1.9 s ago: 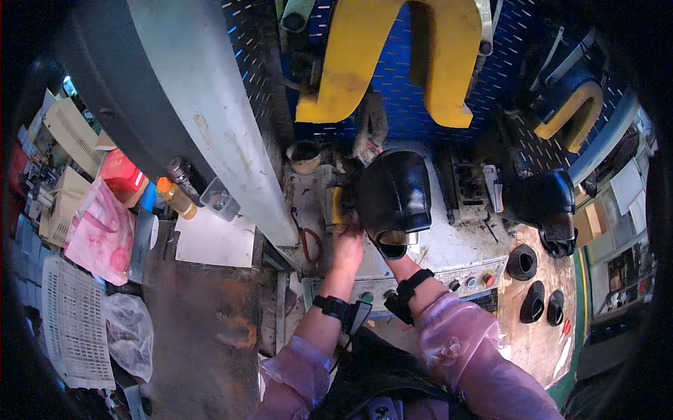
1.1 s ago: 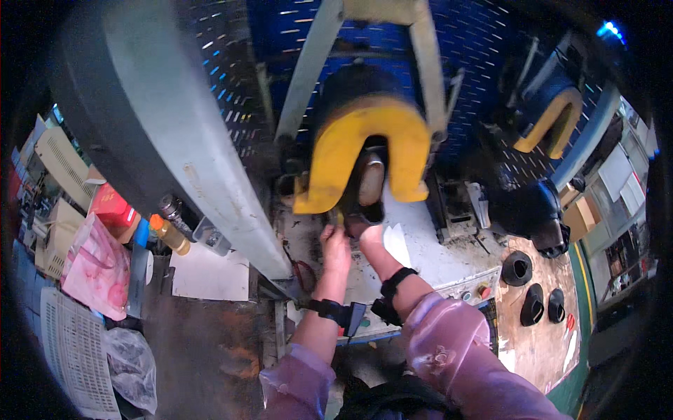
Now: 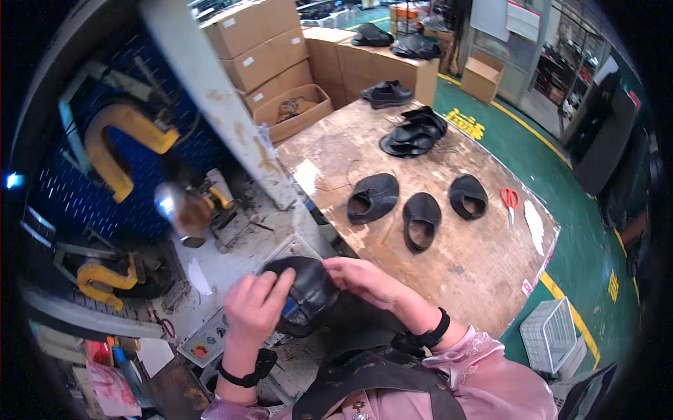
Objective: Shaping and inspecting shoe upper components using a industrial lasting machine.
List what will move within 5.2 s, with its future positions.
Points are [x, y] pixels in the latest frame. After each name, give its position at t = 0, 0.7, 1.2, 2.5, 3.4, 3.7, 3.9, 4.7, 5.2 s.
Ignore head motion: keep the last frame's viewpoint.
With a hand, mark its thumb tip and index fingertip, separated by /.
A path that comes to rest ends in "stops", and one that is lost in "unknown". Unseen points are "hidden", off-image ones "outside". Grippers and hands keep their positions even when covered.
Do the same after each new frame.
black leather shoe upper: [302, 294] [427, 204] [423, 210] [420, 216] stops
black leather shoe upper: [468, 196] [468, 196] [467, 189] [289, 338] [226, 310] [235, 314] [238, 297] [214, 273] [188, 274]
left hand: [276, 295]/[289, 274] [409, 261]/[418, 256] [409, 257]/[418, 248] [306, 346]/[298, 339] [243, 356]/[240, 352] [248, 358]/[234, 343] [254, 342]/[246, 321] [245, 322]/[249, 305] [226, 319]/[229, 304]
right hand: [340, 269]/[321, 266] [458, 259]/[457, 255] [466, 227]/[471, 212] [305, 319]/[290, 304] [276, 358]/[268, 344] [272, 348]/[268, 342] [268, 348]/[267, 344] [279, 312]/[260, 301] [256, 303]/[245, 291]

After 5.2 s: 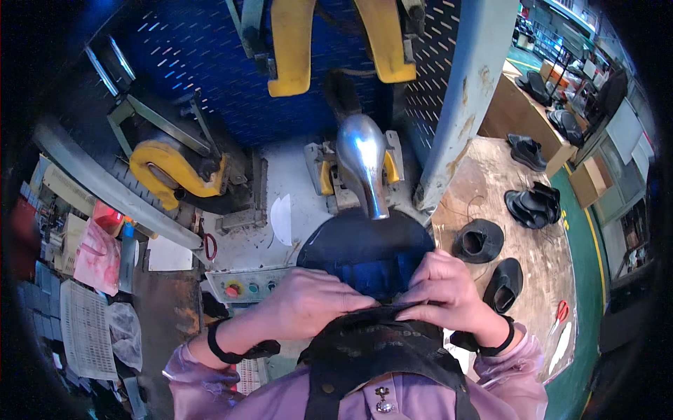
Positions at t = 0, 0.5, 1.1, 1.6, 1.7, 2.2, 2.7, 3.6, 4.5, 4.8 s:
black leather shoe upper: [366, 257] [357, 167] [360, 184] [363, 193] [371, 186] [367, 166] [379, 190] [375, 201] [367, 219] [370, 190]
left hand: [346, 312]/[366, 301] [332, 108]/[337, 106] [357, 87]/[365, 88] [353, 81]/[358, 107] [334, 69]/[358, 89] [332, 66]/[350, 73] [356, 98]/[367, 108] [375, 85]/[378, 115] [416, 144]/[409, 142] [382, 173]/[399, 146]
right hand: [402, 316]/[402, 300] [379, 113]/[372, 114] [383, 131]/[380, 133] [414, 192]/[409, 187] [421, 177]/[417, 176] [415, 138]/[411, 141] [411, 173]/[403, 177] [415, 246]/[390, 234] [397, 222]/[374, 214] [390, 193]/[369, 203]

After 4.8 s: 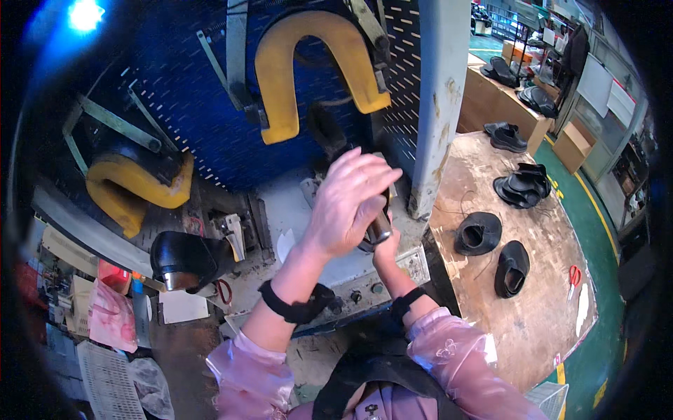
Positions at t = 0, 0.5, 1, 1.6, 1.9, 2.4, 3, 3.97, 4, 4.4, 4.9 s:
black leather shoe upper: [189, 259] [189, 259] [189, 259] [189, 259] [189, 259] [189, 259] [295, 353] [524, 265] [523, 267] [497, 241] [498, 241]
black leather shoe upper: [374, 215] [373, 190] [390, 195] [397, 197] [384, 167] [393, 168] [356, 183] stops
left hand: [386, 202]/[395, 173] [334, 253]/[344, 243] [407, 209]/[396, 192] [332, 275]/[346, 260] [331, 291]/[343, 287] [198, 311]/[199, 303] [265, 351]/[268, 334] [508, 300]/[509, 293] [508, 298]/[510, 291] [485, 272]/[482, 266] [546, 194]/[549, 188]
right hand: [390, 211]/[372, 225] [388, 213]/[388, 220] [354, 175]/[360, 179] [382, 194]/[387, 190] [372, 184]/[377, 177] [376, 179]/[378, 176] [330, 339]/[311, 341] [509, 331]/[509, 328] [510, 330]/[509, 328] [509, 310]/[508, 308] [534, 255]/[528, 257]

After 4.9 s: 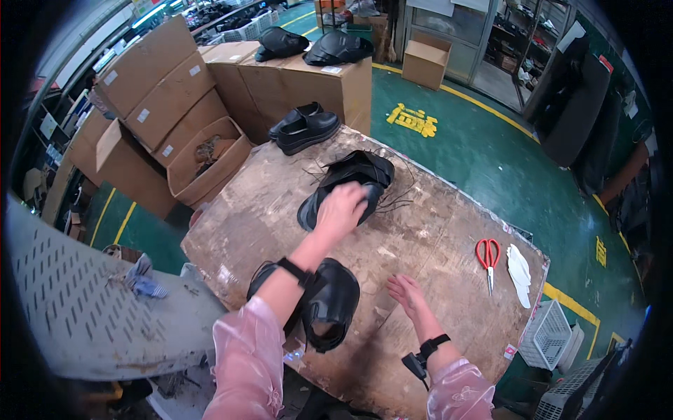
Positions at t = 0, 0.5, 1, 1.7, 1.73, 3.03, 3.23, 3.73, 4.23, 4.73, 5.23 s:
bunch of black shoe uppers: [347, 190] [346, 198] [409, 252] [418, 269] stops
black laced shoe upper: hidden hidden hidden [478, 298] [479, 298] hidden hidden hidden hidden hidden outside
left hand: [364, 206]/[366, 191] [348, 198]/[353, 174] [397, 248]/[422, 247] [445, 329]/[447, 323] [444, 327]/[445, 322] outside outside unknown
right hand: [398, 276]/[395, 274] [381, 217]/[360, 225] [396, 284]/[398, 279] [409, 363]/[404, 358] [413, 365]/[408, 359] outside outside unknown

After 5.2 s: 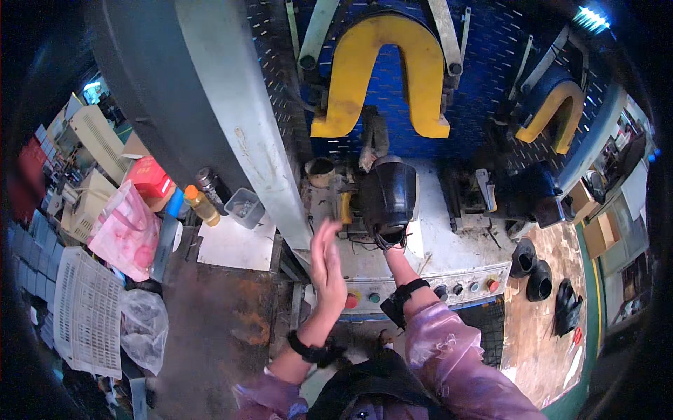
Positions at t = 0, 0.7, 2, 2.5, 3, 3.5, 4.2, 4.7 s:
black leather shoe upper: [526, 194] [526, 194] [526, 194] [565, 293] [556, 302] [546, 278] [539, 277] [539, 277]
black laced shoe upper: hidden hidden hidden hidden hidden hidden [578, 327] [511, 348]
left hand: [336, 248]/[335, 223] [354, 227]/[356, 222] [505, 218]/[513, 195] [532, 290]/[555, 275] [538, 310]/[538, 310] [527, 296]/[531, 293] [542, 304]/[549, 300] [531, 337]/[518, 337]
right hand: [393, 219]/[387, 209] [399, 241]/[394, 233] [482, 275]/[472, 275] [556, 310]/[549, 293] [539, 322]/[539, 321] [540, 348]/[539, 346] [567, 337]/[571, 337] [537, 364]/[534, 363]

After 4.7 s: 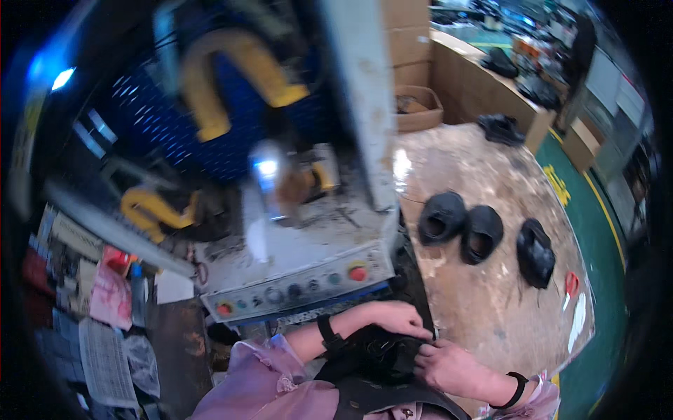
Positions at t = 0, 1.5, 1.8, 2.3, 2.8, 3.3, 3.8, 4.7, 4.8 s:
black laced shoe upper: [205, 223] [205, 223] [205, 223] [205, 223] [205, 223] [205, 223] [205, 223] [205, 223] [180, 238]
black laced shoe upper: [384, 352] [221, 189] [244, 199] [236, 227] [243, 196] [290, 180] [303, 155] [300, 172] [300, 172]
left hand: [428, 335]/[416, 332] [253, 150]/[260, 155] [255, 150]/[260, 148] [269, 133]/[294, 138] [279, 180]/[308, 150] [309, 211]/[315, 206] [307, 193]/[312, 193] [150, 268]/[143, 258] [150, 268]/[142, 254]
right hand: [428, 378]/[424, 374] [306, 135]/[306, 140] [307, 142]/[307, 148] [357, 227]/[344, 224] [344, 191]/[343, 193] [334, 198]/[341, 183] [343, 182]/[340, 181] [350, 199]/[343, 202] [339, 221]/[338, 220]

